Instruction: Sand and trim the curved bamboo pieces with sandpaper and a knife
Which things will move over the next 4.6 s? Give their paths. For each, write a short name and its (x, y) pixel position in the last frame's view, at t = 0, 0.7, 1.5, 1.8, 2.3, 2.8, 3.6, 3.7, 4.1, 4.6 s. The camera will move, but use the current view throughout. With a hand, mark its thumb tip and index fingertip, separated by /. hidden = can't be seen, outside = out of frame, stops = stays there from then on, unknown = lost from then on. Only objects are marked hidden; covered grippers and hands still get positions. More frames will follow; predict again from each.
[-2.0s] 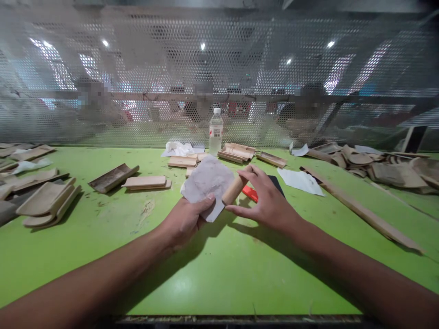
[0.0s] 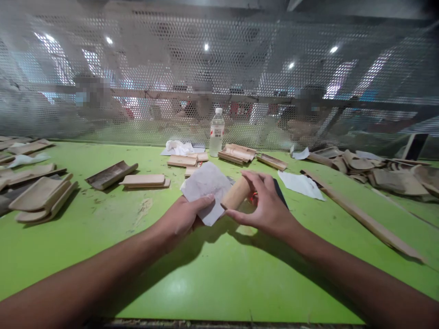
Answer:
pale gray sandpaper sheet: (206, 190) (204, 188) (205, 183) (205, 182) (209, 203) (211, 204) (216, 216) (215, 216) (214, 212) (215, 204)
short curved bamboo piece: (236, 194) (227, 201) (239, 191) (237, 190) (236, 190) (235, 193) (248, 184) (247, 184) (251, 179) (253, 177)
left hand: (214, 197)/(218, 193) (210, 193)/(214, 190) (208, 198)/(205, 201) (205, 195)/(206, 195) (202, 204)/(206, 202) (209, 185)/(211, 196) (208, 190)/(211, 183) (207, 190)/(210, 179) (203, 192)/(213, 186) (202, 180)/(208, 184)
right hand: (226, 215)/(237, 175) (218, 223)/(227, 183) (231, 203)/(238, 175) (233, 201)/(237, 175) (232, 205)/(237, 176) (235, 214)/(235, 177) (272, 176)/(232, 177) (273, 176)/(230, 178) (273, 170)/(234, 176) (276, 167)/(234, 175)

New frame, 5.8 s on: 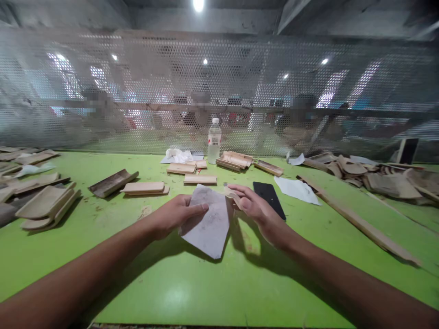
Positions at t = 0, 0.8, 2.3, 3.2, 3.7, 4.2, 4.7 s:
pale gray sandpaper sheet: (208, 221) (209, 229) (217, 222) (217, 217) (216, 225) (216, 220) (217, 222)
short curved bamboo piece: (233, 195) (210, 219) (212, 223) (213, 220) (212, 227) (216, 219) (219, 216)
left hand: (213, 207)/(208, 216) (213, 200)/(221, 214) (215, 200)/(221, 211) (213, 199)/(223, 203) (212, 204)/(224, 208) (211, 204)/(222, 213) (212, 203)/(222, 214)
right hand: (237, 201)/(226, 188) (208, 258)/(217, 185) (213, 261)/(209, 207) (210, 259)/(206, 221) (213, 259)/(207, 221) (213, 250)/(210, 218) (214, 247)/(211, 215)

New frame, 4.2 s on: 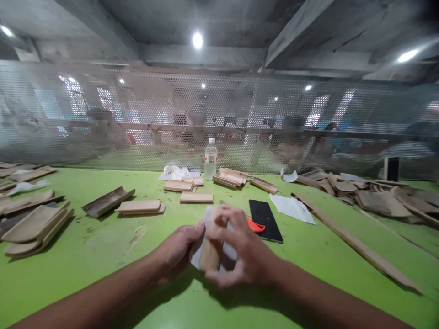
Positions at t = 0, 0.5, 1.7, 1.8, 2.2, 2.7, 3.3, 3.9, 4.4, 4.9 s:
pale gray sandpaper sheet: (213, 243) (214, 245) (212, 243) (212, 246) (211, 240) (208, 228) (208, 222) (217, 233) (218, 232) (217, 221)
short curved bamboo piece: (213, 241) (216, 238) (210, 240) (215, 234) (209, 245) (209, 235) (215, 232) (232, 230) (233, 230) (225, 219)
left hand: (208, 225)/(219, 235) (209, 224)/(219, 236) (208, 224)/(219, 233) (209, 226)/(219, 238) (206, 222)/(216, 228) (213, 223)/(213, 221) (210, 218)/(217, 221) (223, 269)/(235, 219) (217, 244)/(232, 223) (213, 246)/(223, 248)
right hand: (210, 277)/(207, 241) (211, 274)/(207, 237) (207, 285)/(204, 245) (210, 272)/(207, 236) (207, 289)/(201, 249) (206, 273)/(209, 219) (209, 269)/(213, 208) (229, 261)/(232, 195) (231, 251)/(224, 201) (218, 246)/(229, 197)

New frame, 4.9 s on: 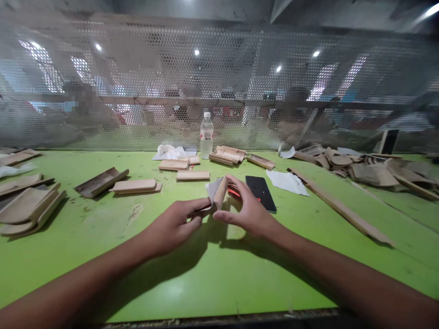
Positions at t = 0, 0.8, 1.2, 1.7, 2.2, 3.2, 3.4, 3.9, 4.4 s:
pale gray sandpaper sheet: (212, 196) (208, 220) (209, 221) (206, 221) (206, 220) (207, 216) (206, 212) (207, 216) (209, 217)
short curved bamboo piece: (220, 194) (208, 221) (210, 221) (205, 230) (205, 221) (208, 213) (210, 204) (205, 219) (209, 215)
left hand: (208, 219)/(217, 220) (205, 199)/(216, 193) (204, 199)/(214, 195) (203, 198)/(211, 195) (203, 198)/(211, 198) (201, 198)/(209, 197) (197, 197)/(206, 196) (201, 199)/(209, 195) (203, 203)/(212, 199)
right hand: (212, 218)/(224, 173) (207, 259)/(204, 196) (208, 259)/(204, 202) (207, 260)/(201, 208) (204, 255)/(201, 206) (204, 251)/(203, 204) (203, 242)/(203, 200) (204, 253)/(201, 204) (207, 247)/(203, 202)

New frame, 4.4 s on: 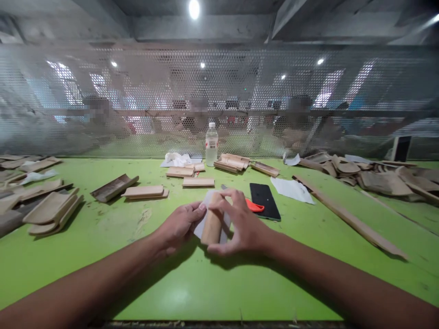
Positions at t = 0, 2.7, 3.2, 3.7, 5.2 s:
pale gray sandpaper sheet: (213, 222) (210, 232) (210, 232) (210, 232) (215, 221)
short curved bamboo piece: (213, 220) (211, 240) (211, 242) (211, 228) (213, 221)
right hand: (211, 252)/(208, 208) (212, 276)/(206, 226) (213, 280)/(206, 229) (207, 257)/(208, 214) (209, 256)/(208, 208)

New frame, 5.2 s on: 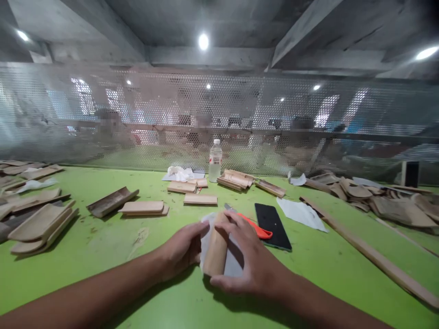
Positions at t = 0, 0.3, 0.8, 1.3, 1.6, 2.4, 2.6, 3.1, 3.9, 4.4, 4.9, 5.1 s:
pale gray sandpaper sheet: (220, 249) (216, 253) (213, 257) (216, 253) (215, 254) (219, 251) stops
short curved bamboo piece: (217, 247) (215, 255) (213, 264) (217, 256) (211, 265) (219, 246) (213, 259) (209, 264) (211, 271) (214, 253) (221, 244) (220, 246)
left hand: (213, 224)/(223, 229) (213, 225)/(221, 235) (211, 226)/(222, 236) (212, 226)/(221, 237) (212, 226)/(221, 236) (211, 226)/(221, 235) (211, 227)/(222, 234) (213, 228)/(222, 235) (214, 225)/(222, 236) stops
right hand: (212, 293)/(212, 230) (213, 296)/(209, 235) (216, 300)/(208, 243) (215, 294)/(209, 243) (214, 294)/(208, 242) (213, 289)/(210, 238) (212, 295)/(208, 239) (212, 296)/(211, 241) (213, 300)/(213, 248) (211, 291)/(215, 244) (214, 292)/(212, 229) (217, 295)/(211, 235)

